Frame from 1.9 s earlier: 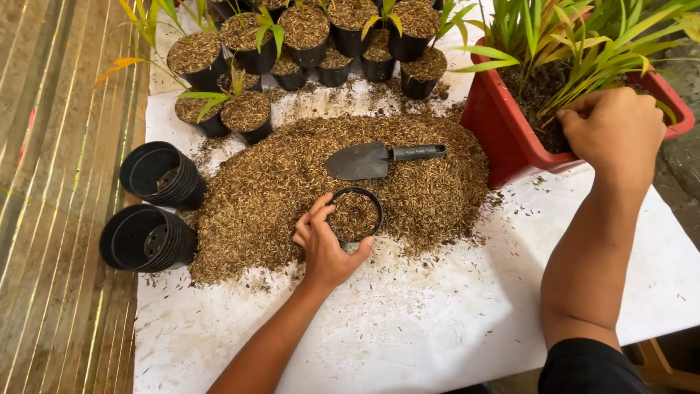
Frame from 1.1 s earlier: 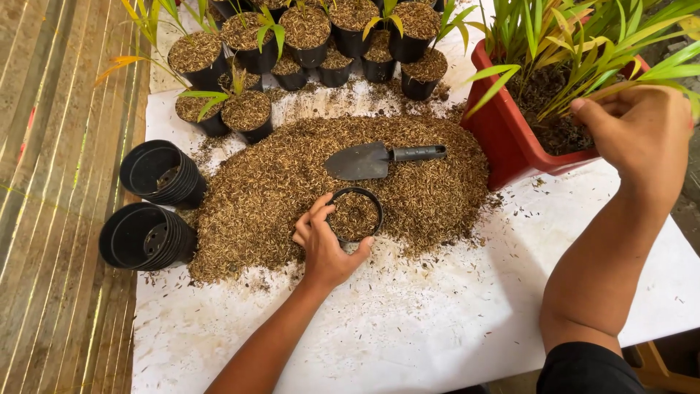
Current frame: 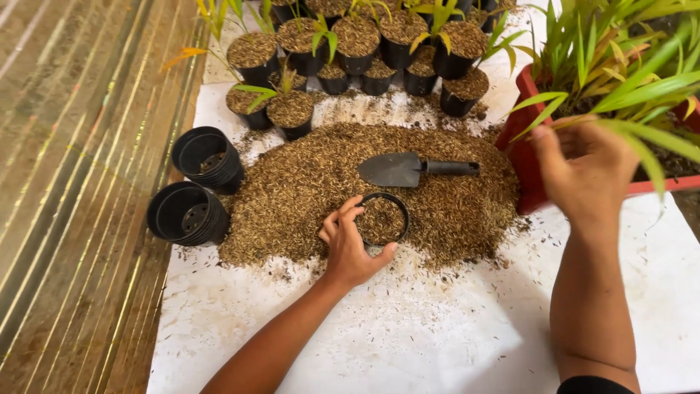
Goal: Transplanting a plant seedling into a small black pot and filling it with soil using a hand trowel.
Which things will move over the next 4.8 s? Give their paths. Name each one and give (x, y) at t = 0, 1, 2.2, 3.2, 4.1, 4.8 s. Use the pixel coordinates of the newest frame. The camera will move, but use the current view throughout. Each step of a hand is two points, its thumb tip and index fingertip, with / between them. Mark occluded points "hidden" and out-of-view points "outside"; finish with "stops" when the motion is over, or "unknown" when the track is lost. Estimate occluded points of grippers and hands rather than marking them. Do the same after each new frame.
green palm seedling: (602, 123) (430, 176) (393, 194) (387, 208) stops
small black plastic pot: (381, 220) (387, 242) (389, 232) stops
left hand: (394, 243)/(364, 208) (385, 231)/(386, 226) (381, 213)/(383, 204) (380, 213)/(384, 214) stops
right hand: (540, 128)/(546, 135) (405, 201)/(411, 205) (389, 212)/(401, 212) (394, 220)/(398, 214) (407, 242)/(400, 243) (396, 229)/(385, 217)

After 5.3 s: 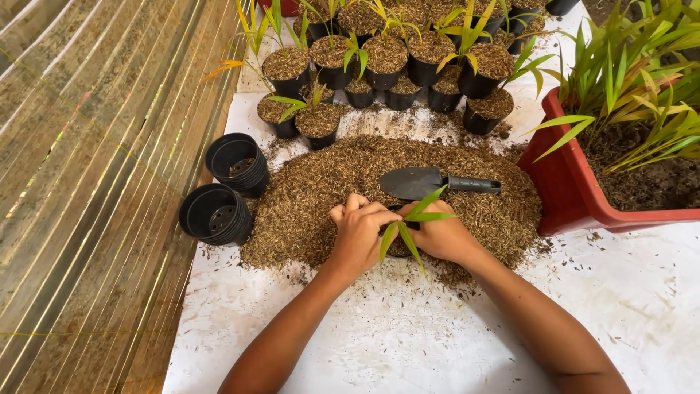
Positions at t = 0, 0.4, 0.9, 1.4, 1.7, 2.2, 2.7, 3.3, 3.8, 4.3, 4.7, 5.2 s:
green palm seedling: (402, 220) (414, 215) (412, 216) (401, 222) (399, 219) (419, 219) (402, 218) (406, 217) stops
black hand trowel: (435, 183) (435, 183) (435, 183) (435, 183) (435, 183) (435, 183) (435, 183) (433, 180) (477, 190) (462, 185) (458, 185) (451, 183)
left hand: (394, 225)/(400, 223) (378, 226)/(379, 224) (389, 229)/(390, 223) (397, 220)/(400, 223) (401, 219)/(397, 221) (382, 250)/(392, 234) (390, 221)/(396, 218) (395, 222)/(397, 222) (401, 226)/(401, 215) (394, 220)/(398, 220) stops
right hand: (394, 230)/(398, 224) (405, 224)/(400, 221) (408, 223)/(399, 221) (418, 230)/(419, 232) (427, 236)/(419, 233) (428, 244)/(421, 234) (404, 229)/(403, 224) (454, 193)/(452, 171) (494, 186)/(501, 193) (473, 182)/(480, 187) (468, 185)/(472, 189) (467, 184)/(469, 188)

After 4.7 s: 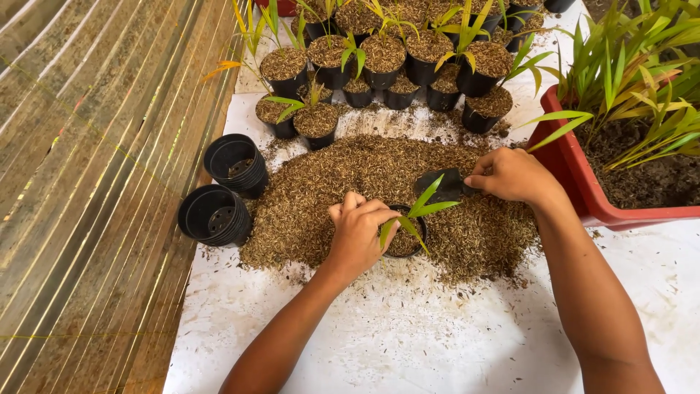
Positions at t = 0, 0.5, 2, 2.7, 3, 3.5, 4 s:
black hand trowel: (457, 184) (450, 182) (466, 166) (465, 181) (448, 181) (462, 195) (466, 200)
right hand: (467, 184)/(471, 187) (466, 182)/(468, 187) (465, 204)/(456, 200) (422, 204)/(421, 184) (412, 206)/(408, 190) (427, 222)/(425, 206) (420, 219)/(425, 202)

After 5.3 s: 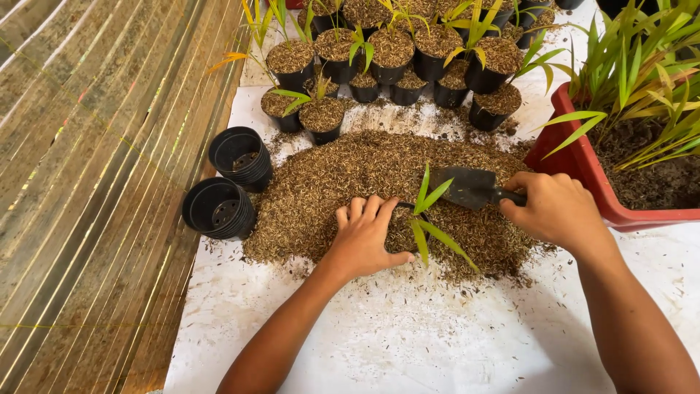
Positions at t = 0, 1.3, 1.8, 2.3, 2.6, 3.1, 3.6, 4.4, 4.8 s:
green palm seedling: (418, 216) (418, 216) (418, 216) (418, 216) (418, 216) (391, 215) (390, 218) (399, 209) (399, 209)
black hand trowel: (485, 190) (466, 186) (464, 209) (483, 191) (461, 187) (444, 187) (462, 187) (470, 163) (468, 151)
left hand: (416, 256)/(397, 199) (408, 259)/(385, 210) (415, 258)/(385, 215) (414, 260)/(386, 218) (403, 259)/(388, 219) (403, 260)/(387, 219) (412, 262)/(386, 224) (406, 251)/(392, 221) (412, 253)/(397, 214)
right hand: (507, 203)/(510, 200) (487, 200)/(485, 200) (495, 222)/(490, 213) (505, 199)/(502, 190) (472, 188)/(477, 183) (461, 193)/(460, 186) (487, 196)/(482, 194) (490, 191)/(487, 186) (472, 164)/(466, 167)

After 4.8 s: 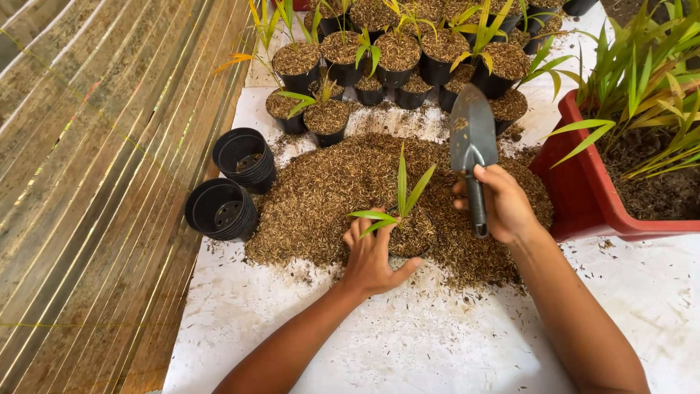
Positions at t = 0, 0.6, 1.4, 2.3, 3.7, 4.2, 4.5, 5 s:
black hand trowel: (474, 156) (483, 191) (471, 198) (462, 190) (463, 219) (471, 203) (469, 197) (469, 193)
right hand: (477, 170)/(471, 172) (464, 193)/(462, 192) (455, 202)/(450, 197) (448, 194)/(441, 189) (446, 219)/(444, 223) (454, 203)/(455, 209) (455, 197)/(452, 197) (453, 196)/(449, 193)

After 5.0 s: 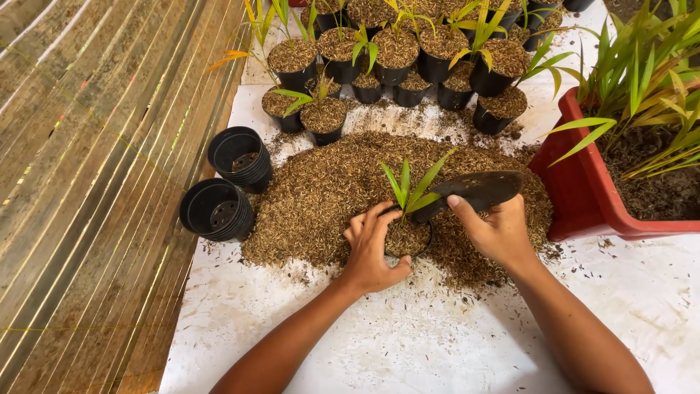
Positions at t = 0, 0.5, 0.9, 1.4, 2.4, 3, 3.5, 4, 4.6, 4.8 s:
black hand trowel: (467, 194) (457, 200) (501, 157) (475, 180) (443, 195) (461, 192) (473, 192) (452, 189) (463, 183) (464, 184)
left hand: (403, 259)/(400, 217) (421, 258)/(394, 215) (420, 258)/(399, 216) (412, 258)/(401, 216) (413, 260)/(391, 215) (416, 263)/(386, 218) (415, 261)/(385, 218) (407, 257)/(386, 217) stops
right hand: (451, 197)/(446, 193) (433, 214)/(431, 200) (486, 198)/(496, 160) (499, 206)/(502, 187) (463, 206)/(460, 196) (483, 204)/(478, 200) (499, 206)/(496, 189) (470, 205)/(467, 195) (486, 197)/(483, 181) (485, 200)/(483, 178)

